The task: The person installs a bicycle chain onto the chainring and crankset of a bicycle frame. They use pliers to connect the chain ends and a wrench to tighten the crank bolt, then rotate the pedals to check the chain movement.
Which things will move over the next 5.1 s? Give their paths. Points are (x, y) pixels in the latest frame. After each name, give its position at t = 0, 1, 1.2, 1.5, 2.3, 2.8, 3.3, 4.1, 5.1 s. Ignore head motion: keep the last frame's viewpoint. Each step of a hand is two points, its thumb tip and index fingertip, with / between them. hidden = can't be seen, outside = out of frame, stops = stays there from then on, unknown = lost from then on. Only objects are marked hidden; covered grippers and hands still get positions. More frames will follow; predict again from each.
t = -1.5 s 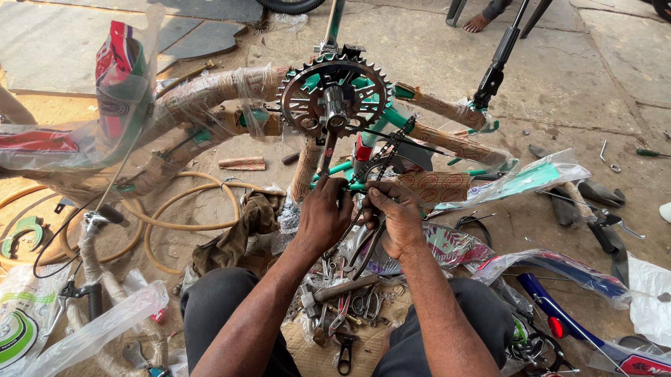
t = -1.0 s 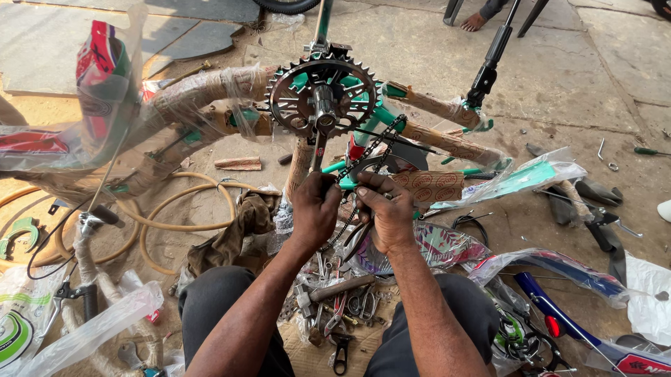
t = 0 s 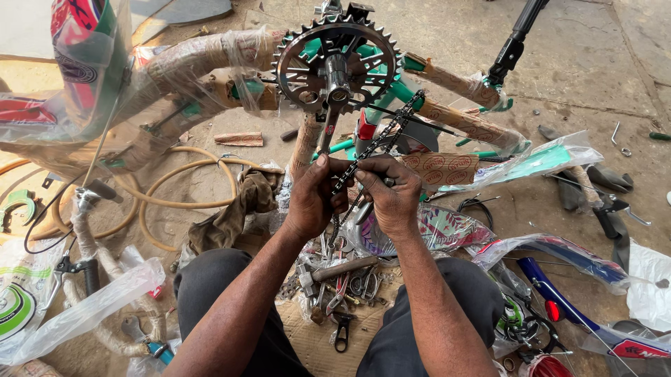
black bicycle chain: (369, 150) (379, 132) (379, 137) (376, 140) (376, 141) (378, 139) (371, 162) (353, 175) (359, 8)
steel pliers: (359, 207) (396, 211) (394, 206) (386, 209) (375, 190) (375, 191) (378, 241) (366, 264) (366, 264)
left hand: (319, 157)/(348, 168) (339, 154)/(339, 143) (336, 154)/(337, 141) (336, 154)/(339, 142) (338, 157)/(344, 144) (344, 163)/(349, 149) (355, 172)/(352, 166) (335, 109)/(330, 93) (316, 23)/(313, 16)
right hand: (360, 174)/(362, 168) (379, 195)/(385, 180) (377, 201)/(370, 198) (374, 237)/(367, 216) (386, 203)/(368, 202) (388, 205)/(372, 207) (383, 223)/(375, 227) (364, 96)/(378, 75) (405, 25)/(407, 15)

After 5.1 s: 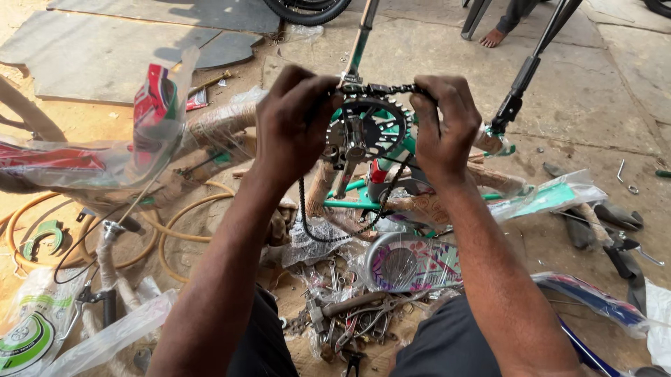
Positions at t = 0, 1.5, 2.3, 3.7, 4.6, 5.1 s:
black bicycle chain: (377, 90) (380, 187) (385, 220) (404, 193) stops
steel pliers: (377, 309) (377, 309) (377, 309) (377, 309) (388, 300) (389, 295)
left hand: (338, 94)/(336, 88) (364, 139)/(363, 142) (357, 115)/(340, 91) (334, 152)/(313, 149) (358, 191)/(348, 181) (365, 201)/(350, 179)
right hand: (415, 93)/(418, 86) (426, 138)/(430, 133) (379, 110)/(393, 101) (353, 311)/(351, 306) (378, 315)/(384, 317) (376, 302)/(383, 309)

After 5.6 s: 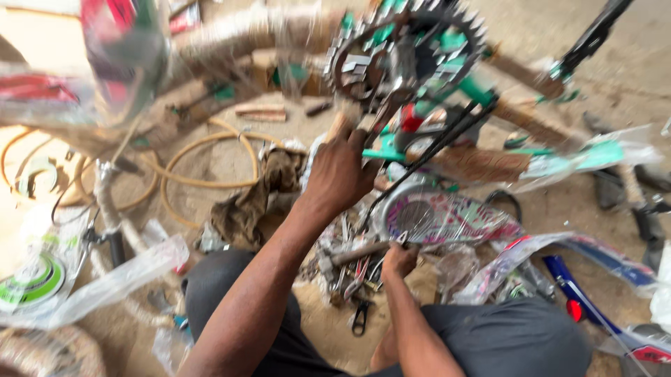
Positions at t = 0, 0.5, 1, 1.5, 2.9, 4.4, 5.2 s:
steel pliers: (398, 246) (650, 64) outside outside (582, 27) (558, 8) outside
left hand: (377, 161)/(364, 139) (352, 28)/(352, 17) (403, 11)/(372, 42) (402, 7)/(372, 45) (404, 17)/(368, 55) (402, 21)/(368, 59) (406, 27)/(368, 53)
right hand: (393, 233)/(404, 236) (670, 45)/outside outside outside outside outside outside

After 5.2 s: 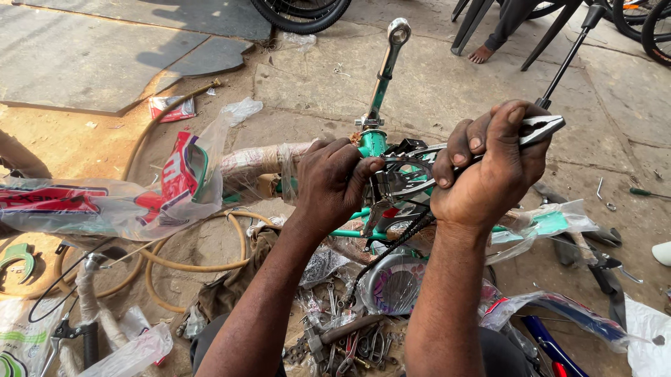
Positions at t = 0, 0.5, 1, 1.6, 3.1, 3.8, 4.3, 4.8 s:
steel pliers: (482, 149) (490, 151) (481, 148) (536, 174) (478, 130) (487, 146) (446, 164) (420, 215)
left hand: (383, 160)/(354, 173) (382, 159)/(355, 174) (380, 153)/(350, 168) (378, 153)/(356, 166) (381, 159)/(369, 157) (381, 158)/(368, 158) (380, 158)/(368, 156) (385, 161)/(367, 137)
right hand: (521, 109)/(498, 124) (522, 126)/(491, 137) (524, 103)/(500, 105) (577, 144)/(561, 145) (463, 172)/(499, 101) (453, 191)/(503, 125) (433, 196)/(464, 136) (404, 244)/(421, 194)

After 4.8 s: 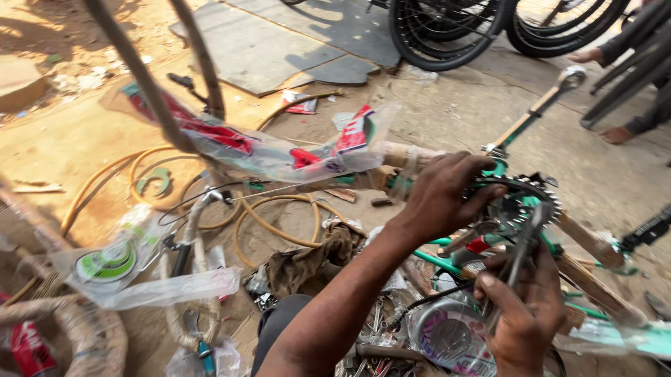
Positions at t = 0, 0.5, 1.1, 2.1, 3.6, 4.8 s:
steel pliers: (519, 257) (431, 282) (412, 310) (413, 305) (447, 268) (458, 272)
left hand: (503, 191)/(492, 164) (481, 185)/(460, 161) (415, 218)/(413, 206) (441, 231)/(442, 222) (455, 260)/(454, 251) (458, 265)/(471, 267)
right hand: (492, 278)/(526, 238) (414, 287)/(401, 279) (395, 320)/(409, 295) (404, 318)/(404, 300) (431, 281)/(431, 271) (441, 291)/(441, 287)

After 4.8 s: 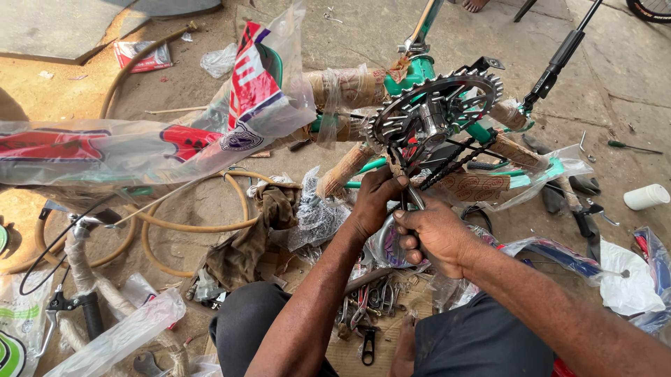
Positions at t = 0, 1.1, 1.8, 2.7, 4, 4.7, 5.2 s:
black bicycle chain: (451, 168) (451, 168) (451, 168) (451, 168) (451, 180) (506, 72) (509, 77)
steel pliers: (405, 188) (382, 231) (371, 221) (387, 193) hidden hidden hidden
left hand: (401, 181)/(411, 177) (360, 153)/(363, 149) (380, 130)/(370, 122) (382, 132)/(367, 127) (439, 192)/(431, 159) (446, 74)/(436, 56) (422, 76)/(417, 58)
right hand: (397, 213)/(394, 209) (375, 252)/(369, 242) (366, 231)/(364, 228) (388, 227)/(391, 199) (450, 142)/(443, 153) (478, 86)/(472, 83) (499, 89)/(522, 77)

